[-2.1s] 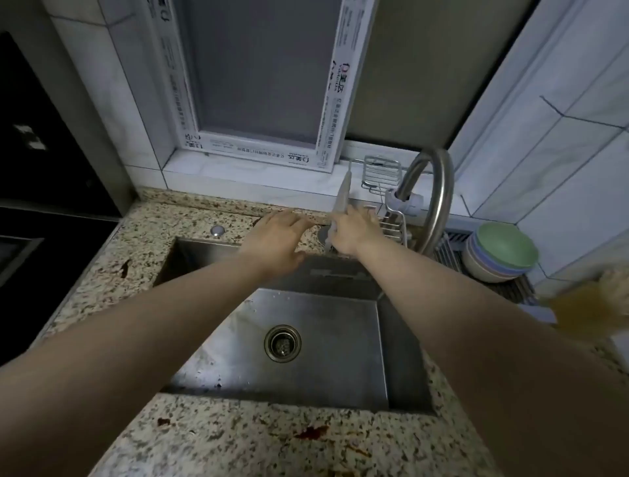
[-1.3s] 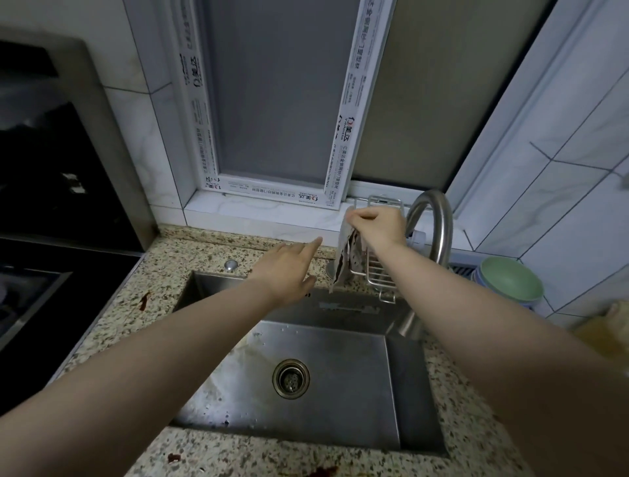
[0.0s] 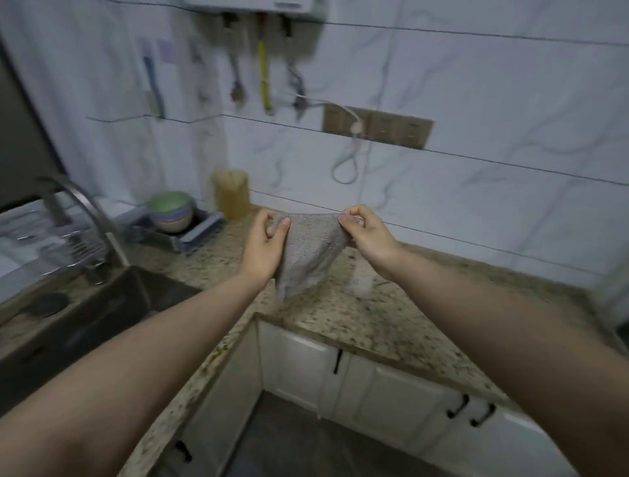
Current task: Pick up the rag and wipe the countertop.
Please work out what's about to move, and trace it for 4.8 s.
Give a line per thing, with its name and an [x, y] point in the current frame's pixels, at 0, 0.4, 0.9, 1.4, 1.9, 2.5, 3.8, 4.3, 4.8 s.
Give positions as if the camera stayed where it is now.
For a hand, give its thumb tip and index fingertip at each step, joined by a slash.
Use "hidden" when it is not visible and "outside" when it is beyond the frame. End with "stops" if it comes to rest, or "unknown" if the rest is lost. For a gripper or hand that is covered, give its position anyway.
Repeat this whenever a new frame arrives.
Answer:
gray rag: [309, 251] [490, 331] outside outside [594, 400] [592, 389] [567, 335] [565, 325] [564, 318]
left hand: [286, 220]/[281, 228] [474, 281]/[464, 285] outside/[622, 424] [608, 395]/[606, 401] [549, 372]/[547, 356] [541, 371]/[526, 346] [539, 370]/[522, 349] stops
right hand: [342, 219]/[341, 223] [538, 299]/[534, 306] outside outside [587, 390]/[608, 379] [570, 371]/[582, 361] [551, 320]/[559, 313] [550, 311]/[556, 303] [552, 305]/[551, 296]

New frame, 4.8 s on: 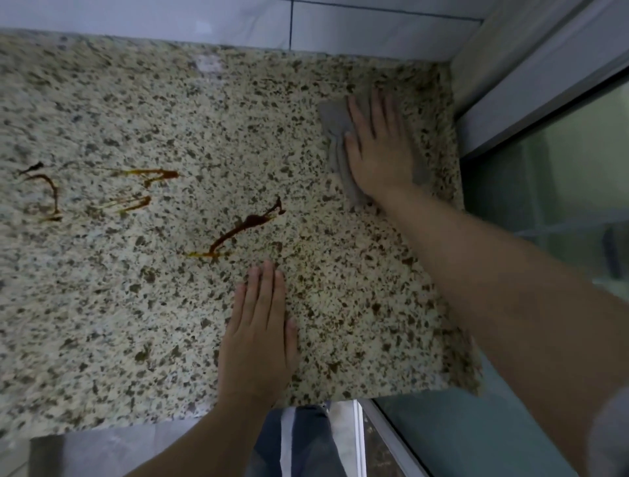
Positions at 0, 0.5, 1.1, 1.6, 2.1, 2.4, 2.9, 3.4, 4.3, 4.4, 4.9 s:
gray rag: [374, 150] [360, 152] [386, 215] [394, 261] [386, 240] [360, 305] [330, 341] [301, 323] [257, 223] [256, 267] [241, 286]
left hand: [289, 313]/[271, 272] [288, 312]/[270, 270] [288, 312]/[270, 270] [288, 311]/[271, 269] [288, 311]/[271, 269] [289, 313]/[273, 270] [232, 324]/[201, 287] [183, 315]/[136, 286] [179, 310]/[136, 283] [178, 312]/[138, 284] [172, 315]/[137, 284]
right hand: [351, 131]/[360, 99] [335, 135]/[341, 102] [364, 195]/[376, 160] [376, 241]/[389, 203] [366, 225]/[378, 189] [339, 291]/[346, 252] [300, 330]/[323, 286] [273, 315]/[292, 271] [212, 225]/[218, 181] [217, 275]/[217, 231] [208, 299]/[195, 264]

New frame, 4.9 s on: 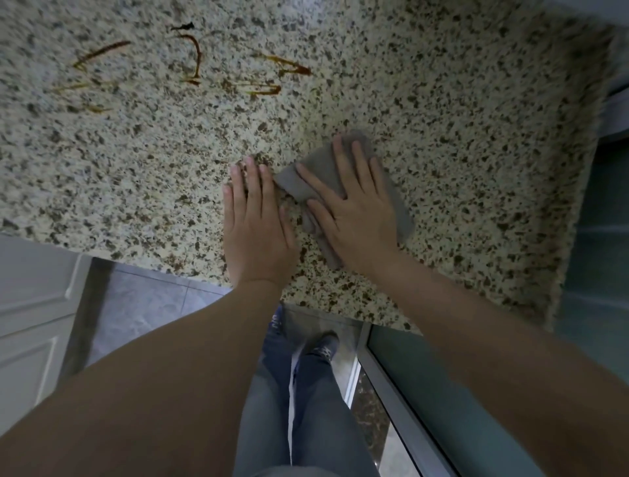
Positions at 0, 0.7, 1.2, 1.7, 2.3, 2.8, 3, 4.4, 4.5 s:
gray rag: [344, 197] [364, 101] [373, 71] [377, 60] [319, 38] [332, 76] [328, 12] [303, 185] [308, 177]
left hand: [278, 203]/[254, 164] [279, 206]/[253, 168] [279, 207]/[254, 170] [279, 210]/[255, 170] [279, 207]/[256, 169] [280, 203]/[256, 165] [278, 201]/[255, 162] [195, 181]/[185, 146] [189, 180]/[185, 147]
right hand: [311, 199]/[307, 163] [335, 81]/[337, 46] [348, 43]/[373, 9] [346, 37]/[363, 5] [293, 12]/outside [304, 82]/[296, 49] [301, 5]/outside [277, 177]/[280, 136] [276, 163]/[294, 124]

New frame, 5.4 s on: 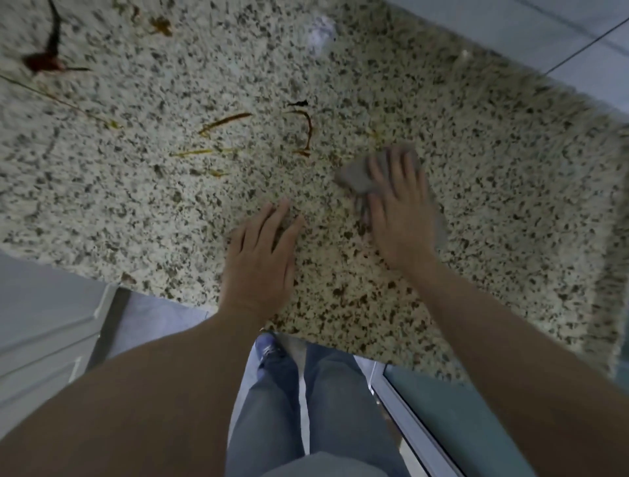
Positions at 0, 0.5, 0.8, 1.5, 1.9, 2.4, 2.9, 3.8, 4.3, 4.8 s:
gray rag: [391, 199] [371, 171] [378, 83] [359, 164] [370, 130] [380, 112] [402, 99] [329, 292] [309, 274] [286, 243]
left hand: [286, 252]/[294, 217] [286, 247]/[292, 212] [286, 245]/[292, 214] [286, 249]/[293, 215] [288, 248]/[293, 214] [287, 246]/[292, 213] [286, 243]/[293, 212] [230, 250]/[234, 216] [172, 220]/[143, 193] [171, 220]/[144, 195]
right hand: [372, 187]/[377, 153] [345, 182]/[334, 152] [351, 77]/[344, 45] [335, 180]/[325, 147] [347, 131]/[344, 97] [361, 104]/[350, 78] [382, 95]/[379, 61] [302, 301]/[295, 265] [281, 271]/[284, 233] [262, 247]/[256, 211]

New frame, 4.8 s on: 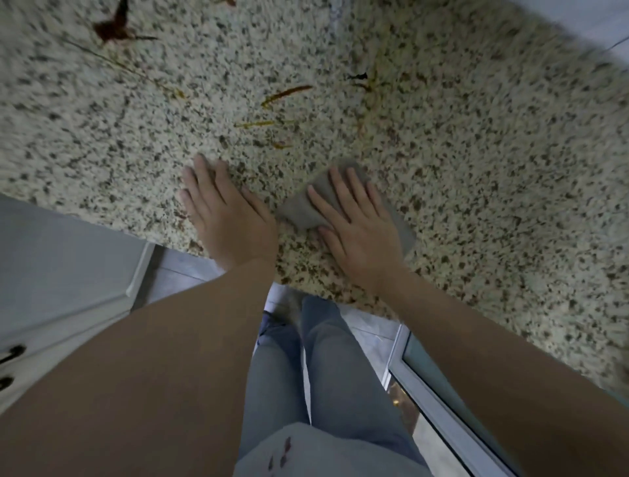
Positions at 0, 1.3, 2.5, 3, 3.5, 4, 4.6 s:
gray rag: [346, 215] [366, 48] [311, 33] [274, 69] [265, 84] [250, 89] [230, 122]
left hand: [236, 189]/[210, 165] [240, 174]/[212, 165] [246, 174]/[210, 162] [240, 176]/[219, 161] [129, 139]/[104, 118] [127, 138]/[112, 122] [96, 137]/[95, 116]
right hand: [322, 219]/[317, 183] [343, 53]/[319, 32] [290, 26]/[271, 0] [243, 64]/[232, 38] [236, 88]/[227, 53] [225, 92]/[215, 56] [206, 128]/[198, 93]

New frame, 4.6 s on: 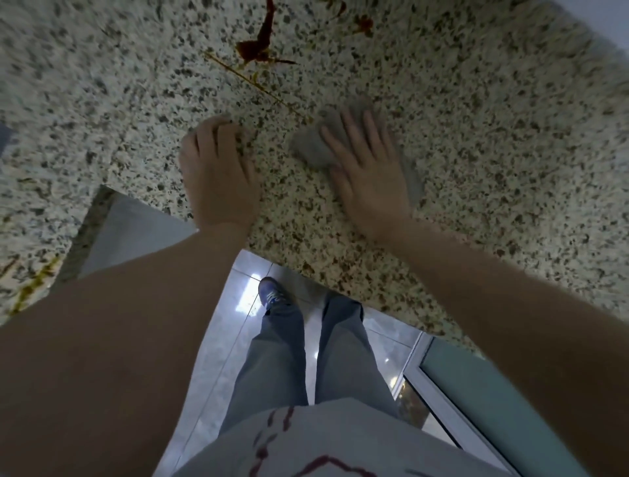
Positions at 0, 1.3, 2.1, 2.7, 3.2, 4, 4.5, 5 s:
gray rag: [358, 157] [330, 187] [337, 208] [353, 162] [409, 7] [320, 252] [419, 257] [440, 206]
left hand: [232, 158]/[230, 136] [234, 161]/[234, 136] [236, 157]/[236, 134] [233, 158]/[234, 135] [234, 155]/[232, 135] [230, 163]/[236, 138] [256, 236]/[270, 207] [338, 233]/[356, 212]
right hand: [334, 161]/[330, 125] [307, 197]/[295, 162] [313, 225]/[299, 193] [335, 173]/[320, 141] outside [297, 258]/[290, 227] [396, 257]/[394, 220] [419, 202]/[419, 165]

